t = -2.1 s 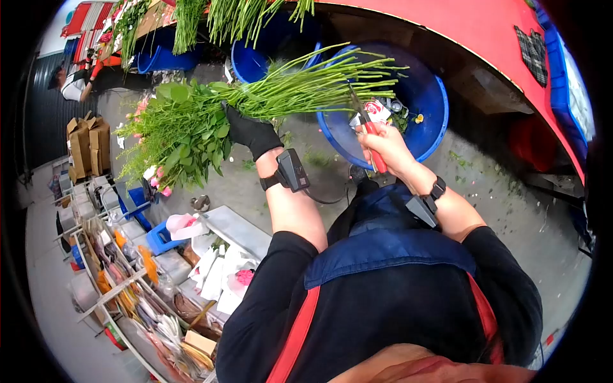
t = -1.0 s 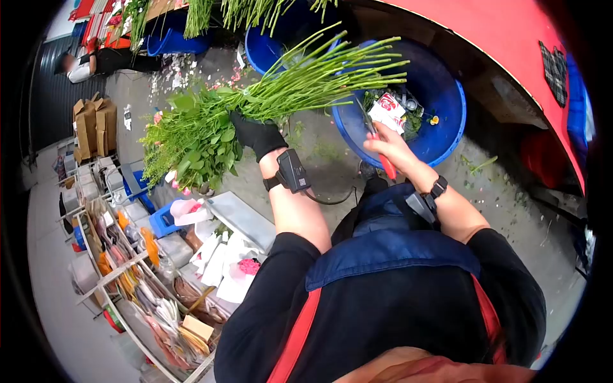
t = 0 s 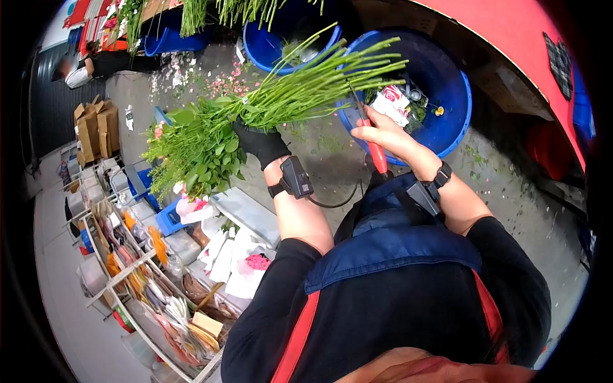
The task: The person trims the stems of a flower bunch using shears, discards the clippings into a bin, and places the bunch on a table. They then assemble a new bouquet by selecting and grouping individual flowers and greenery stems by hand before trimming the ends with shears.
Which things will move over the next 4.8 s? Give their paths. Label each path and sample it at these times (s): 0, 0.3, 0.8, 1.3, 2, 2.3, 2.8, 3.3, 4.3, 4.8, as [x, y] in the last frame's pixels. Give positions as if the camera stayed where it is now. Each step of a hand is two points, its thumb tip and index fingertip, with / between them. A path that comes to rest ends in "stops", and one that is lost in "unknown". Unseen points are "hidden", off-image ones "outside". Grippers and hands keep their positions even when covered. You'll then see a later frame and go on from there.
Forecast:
red-handled pruning shears: [368, 128] [370, 129] [368, 121] [370, 130] [365, 134] [370, 128] [376, 125] [373, 120] [380, 128] [373, 135]
bunch of pink roses and greenery: [254, 115] [250, 115] [252, 119] [256, 124] [262, 130] [263, 127] [266, 127] [268, 128] [241, 135] [216, 136]
left hand: [236, 117]/[242, 100] [232, 116]/[240, 100] [236, 121]/[241, 104] [244, 121]/[249, 108] [250, 124]/[259, 111] [253, 124]/[262, 111] [271, 120]/[270, 114] [278, 123]/[275, 118] [244, 124]/[249, 115] [222, 127]/[222, 120]
right hand: [353, 132]/[355, 114] [362, 135]/[361, 129] [356, 130]/[351, 105] [360, 139]/[361, 110] [355, 141]/[352, 119] [361, 138]/[361, 110] [370, 136]/[367, 109] [368, 133]/[363, 115] [372, 138]/[370, 120] [361, 148]/[361, 129]

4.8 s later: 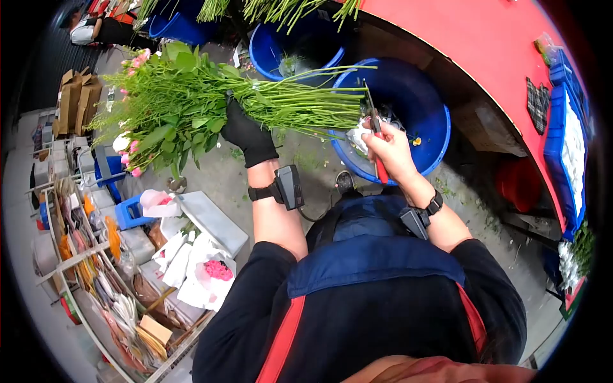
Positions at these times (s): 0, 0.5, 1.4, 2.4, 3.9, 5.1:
red-handled pruning shears: [375, 131] [393, 122] [493, 179] [467, 44] [474, 49] [474, 49]
bunch of pink roses and greenery: [225, 105] [226, 87] [526, 62] [538, 88] stops
bunch of pale roses and feathery greenery: hidden hidden outside outside outside [376, 61]
left hand: [231, 100]/[231, 95] [249, 88]/[243, 79] [538, 70]/[536, 70] [428, 0]/outside outside [412, 103]/[410, 82]
right hand: [364, 140]/[363, 127] [384, 119]/[377, 115] [497, 170]/[491, 169] [459, 45]/[471, 35] outside [415, 109]/[417, 98]

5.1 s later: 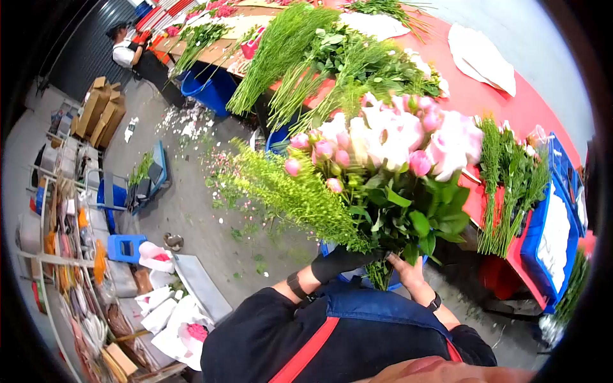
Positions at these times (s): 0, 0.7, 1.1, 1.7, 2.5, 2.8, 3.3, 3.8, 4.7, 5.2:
red-handled pruning shears: [469, 176] [469, 176] [455, 173] [397, 264] [374, 257] [368, 261] [359, 247] [355, 240] [347, 238] [359, 244]
bunch of pale roses and feathery greenery: [369, 196] [298, 193] [262, 193] [294, 208] [287, 227] [279, 229] [279, 232] [275, 229] stops
left hand: [382, 255]/[386, 235] [339, 237]/[343, 224] [278, 192]/[282, 183] [280, 197]/[293, 189] [284, 216]/[292, 208] [274, 216]/[284, 208] [273, 220]/[284, 215] [272, 216]/[281, 213] [266, 210]/[277, 209] [269, 211]/[280, 208]
right hand: [387, 254]/[391, 244] [348, 247]/[353, 231] [444, 183]/[464, 162] [394, 266]/[388, 259] [369, 262]/[369, 260] [363, 264]/[360, 258] [354, 252]/[352, 245] [349, 243]/[347, 234] [338, 239]/[341, 226] [353, 246]/[352, 243]

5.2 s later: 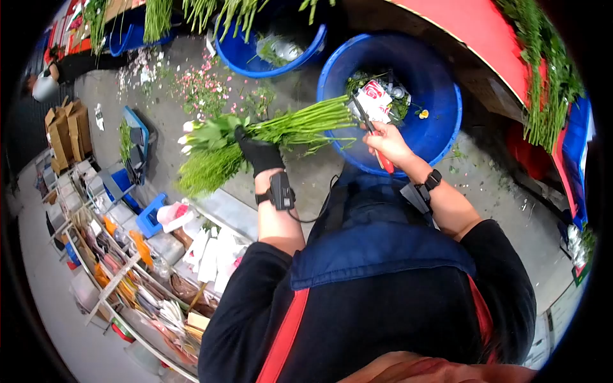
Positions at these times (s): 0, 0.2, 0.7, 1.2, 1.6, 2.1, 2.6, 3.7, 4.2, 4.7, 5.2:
red-handled pruning shears: [372, 132] [416, 160] [475, 183] [479, 172] [473, 59] [483, 30] stops
bunch of pale roses and feathery greenery: [257, 137] [263, 114] [549, 41] [560, 87] [560, 70] stops
bunch of pink and white roses with greenery: hidden hidden outside outside outside outside outside outside [404, 94] [367, 104] [304, 91]
left hand: [237, 130]/[251, 117] [249, 102]/[278, 89] unknown
right hand: [363, 140]/[361, 133] [415, 157]/[415, 153] [484, 184]/[481, 180] [491, 177]/[487, 169] [484, 72]/[500, 50] outside outside [381, 121]/[403, 62] [449, 211]/[478, 186] [439, 200]/[444, 191] [356, 181]/[364, 157]

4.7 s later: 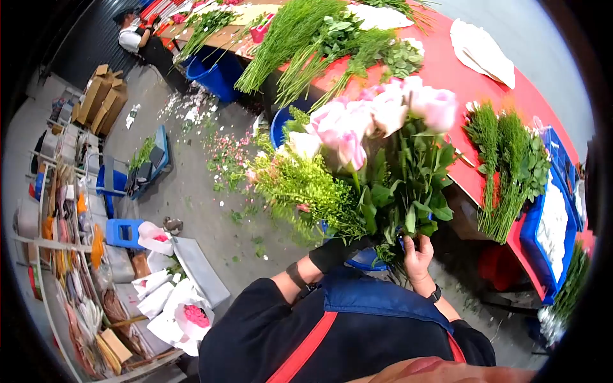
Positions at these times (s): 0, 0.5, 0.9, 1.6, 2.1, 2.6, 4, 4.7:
red-handled pruning shears: [460, 156] [460, 156] [449, 156] [376, 241] [380, 223] [381, 240] [369, 227] [366, 227]
bunch of pink and white roses with greenery: [369, 187] [331, 174] [274, 177] [293, 185] [300, 191] [296, 187] [291, 202] [289, 205]
left hand: [375, 240]/[382, 218] [344, 216]/[351, 202] [285, 173]/[291, 166] [291, 173]/[297, 167] [301, 178]/[307, 170] [293, 174]/[302, 167] [288, 192]/[295, 188] [290, 192]/[297, 191]
right hand: [405, 236]/[408, 229] [355, 218]/[362, 207] [438, 160]/[457, 137] [372, 236]/[368, 232] [376, 221]/[372, 222] [378, 234]/[374, 231] [364, 223]/[361, 220] [357, 224]/[362, 210]

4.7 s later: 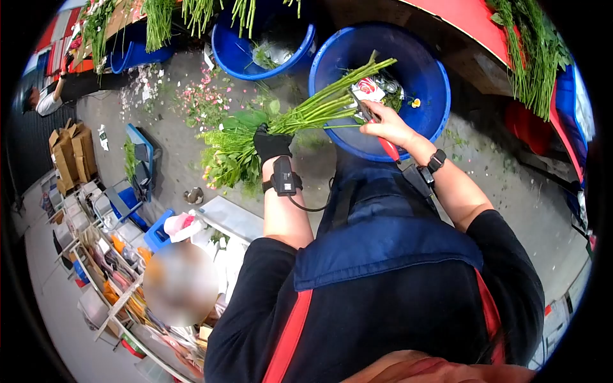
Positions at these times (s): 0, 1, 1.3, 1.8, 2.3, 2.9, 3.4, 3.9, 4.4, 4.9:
red-handled pruning shears: [374, 123] [358, 113] [358, 114] [358, 105] [354, 99] outside stops
bunch of pink and white roses with greenery: [273, 129] [266, 128] [266, 127] [270, 131] [266, 129] [201, 101] outside hidden [551, 44] [533, 18]
left hand: [264, 119]/[272, 112] [259, 121]/[268, 114] [262, 119]/[271, 112] [275, 126]/[274, 120] [262, 119]/[270, 111] [189, 90]/[195, 80] outside [438, 64]/[425, 53] [362, 90]/[356, 83] outside
right hand: [362, 128]/[360, 103] [346, 116]/[340, 97] [352, 122]/[346, 110] [352, 112]/[345, 79] [353, 105]/[349, 91] outside [434, 55]/[448, 32] unknown

